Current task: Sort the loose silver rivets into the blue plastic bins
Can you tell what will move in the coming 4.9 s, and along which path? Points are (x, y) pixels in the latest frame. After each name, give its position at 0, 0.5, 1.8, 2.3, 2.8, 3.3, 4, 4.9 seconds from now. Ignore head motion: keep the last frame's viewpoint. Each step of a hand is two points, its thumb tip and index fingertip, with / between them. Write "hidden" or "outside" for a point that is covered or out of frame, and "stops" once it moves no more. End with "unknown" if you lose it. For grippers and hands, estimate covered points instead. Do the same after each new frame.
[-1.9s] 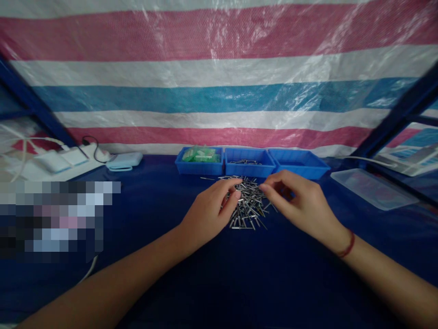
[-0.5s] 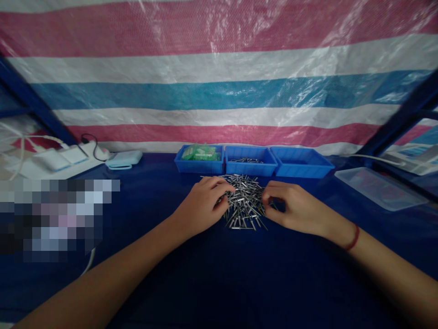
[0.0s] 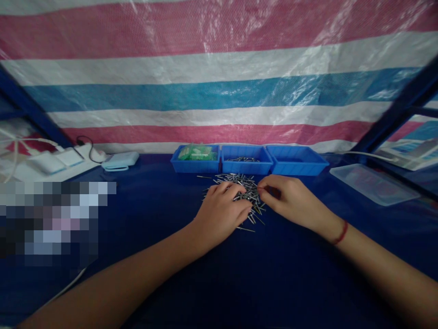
silver rivet: (257, 189) (256, 191) (243, 197) (244, 198) (243, 194) (255, 160) hidden hidden
left hand: (251, 209)/(253, 208) (247, 207)/(248, 209) (242, 200)/(243, 199) (245, 203)/(245, 203) (242, 200)/(242, 199) (241, 197)/(238, 183) (250, 219)/(250, 202) (262, 203)/(266, 202)
right hand: (262, 191)/(257, 195) (261, 193)/(255, 197) (245, 200)/(245, 200) (248, 200)/(240, 197) (249, 197)/(246, 194) (259, 162)/(256, 163) (268, 177)/(265, 174) (276, 184)/(266, 181)

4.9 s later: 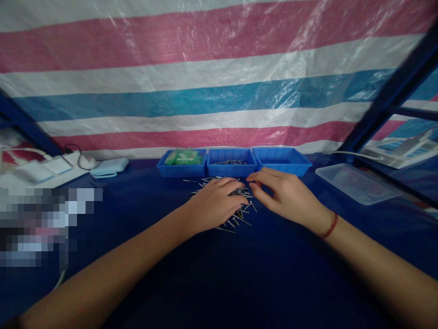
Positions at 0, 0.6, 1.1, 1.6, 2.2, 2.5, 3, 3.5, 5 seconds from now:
silver rivet: hidden hidden (231, 196) (231, 197) (230, 195) (228, 195) (238, 161) hidden hidden
left hand: (242, 207)/(247, 205) (229, 193)/(231, 193) (230, 200)/(233, 198) (232, 204)/(236, 199) (227, 199)/(229, 194) (227, 198)/(224, 189) (228, 204)/(233, 196) (245, 218)/(247, 214) (232, 199)/(232, 191)
right hand: (253, 187)/(245, 185) (247, 192)/(243, 195) (232, 200)/(232, 200) (233, 201)/(229, 198) (231, 201)/(229, 199) (230, 199)/(226, 203) (240, 160)/(239, 162) (246, 177)/(243, 176) (232, 189)/(229, 194)

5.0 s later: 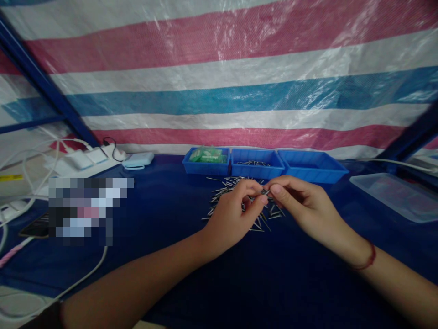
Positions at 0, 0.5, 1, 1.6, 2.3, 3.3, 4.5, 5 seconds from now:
silver rivet: (265, 192) (263, 193) (261, 194) (264, 191) (255, 149) hidden hidden hidden
left hand: (265, 199)/(265, 192) (265, 199)/(265, 201) (264, 199)/(264, 206) (261, 196)/(262, 195) (261, 198)/(263, 192) (276, 214)/(268, 211) (278, 196)/(277, 195) (276, 192)/(275, 192)
right hand: (269, 189)/(264, 194) (265, 195)/(263, 195) (263, 197)/(260, 193) (265, 194)/(262, 190) (258, 151)/(258, 152) (285, 187)/(278, 182) (285, 193)/(280, 191) (279, 194)/(275, 191)

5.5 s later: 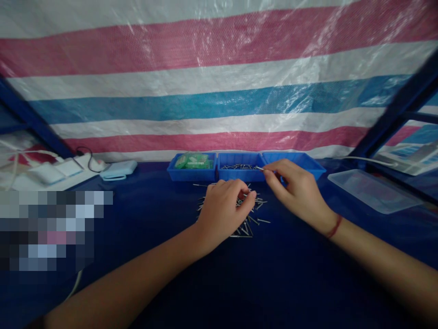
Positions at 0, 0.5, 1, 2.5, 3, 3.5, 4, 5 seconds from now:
silver rivet: hidden hidden hidden (256, 191) (263, 174) hidden hidden hidden
left hand: (253, 195)/(248, 197) (250, 213)/(251, 213) (262, 222)/(259, 221) (253, 196)/(254, 194) (252, 198)/(251, 187) (247, 208)/(255, 199) (257, 218)/(255, 219) (255, 200)/(255, 196)
right hand: (265, 172)/(259, 173) (262, 186)/(261, 181) (262, 193)/(257, 186) (259, 196)/(256, 193) (268, 178)/(264, 180) (268, 165)/(268, 170) (269, 186)/(266, 191) (254, 201)/(252, 205)

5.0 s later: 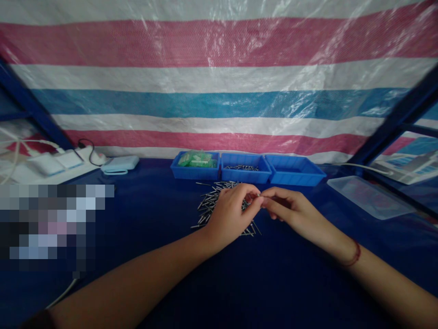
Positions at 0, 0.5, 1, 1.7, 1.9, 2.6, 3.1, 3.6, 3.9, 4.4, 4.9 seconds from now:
silver rivet: hidden hidden hidden hidden hidden (265, 203) (264, 201) (260, 199) (259, 197) (260, 196) (247, 152)
left hand: (261, 200)/(260, 197) (260, 197)/(263, 197) (259, 197)/(261, 195) (255, 200)/(261, 187) (251, 203)/(263, 196) (251, 206)/(260, 202) (261, 205)/(261, 205) (262, 204)/(259, 204) (259, 201)/(258, 201) (258, 198)/(256, 198) (253, 201)/(255, 187)
right hand: (260, 201)/(257, 205) (261, 198)/(260, 205) (268, 196)/(266, 189) (248, 154)/(250, 157) (248, 156)/(249, 160) (272, 204)/(268, 206) (270, 203)/(264, 204) (264, 201)/(261, 200) (265, 199)/(260, 197) (264, 199)/(258, 202) (251, 152)/(249, 156)

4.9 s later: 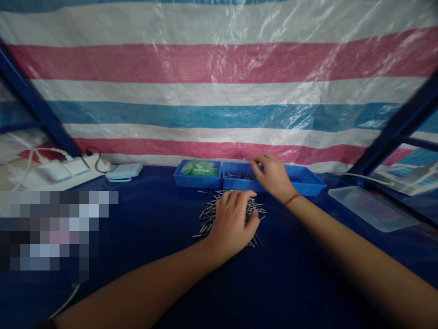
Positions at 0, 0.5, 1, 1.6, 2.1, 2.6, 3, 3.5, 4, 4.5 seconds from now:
silver rivet: hidden hidden hidden (264, 206) (262, 206) (264, 205) (264, 207) (249, 170) hidden hidden
left hand: (255, 211)/(257, 197) (259, 222)/(262, 211) (261, 219)/(260, 221) (262, 210)/(263, 208) (262, 210)/(264, 209) (261, 208)/(263, 206) (263, 210)/(265, 202) (259, 210)/(261, 193) (261, 217)/(266, 214) (262, 219)/(263, 221)
right hand: (253, 162)/(251, 166) (273, 191)/(268, 192) (276, 201)/(268, 198) (267, 208)/(264, 209) (267, 208)/(263, 206) (267, 207)/(265, 205) (266, 209)/(260, 212) (254, 168)/(253, 171) (276, 194)/(271, 198) (273, 199)/(267, 202)

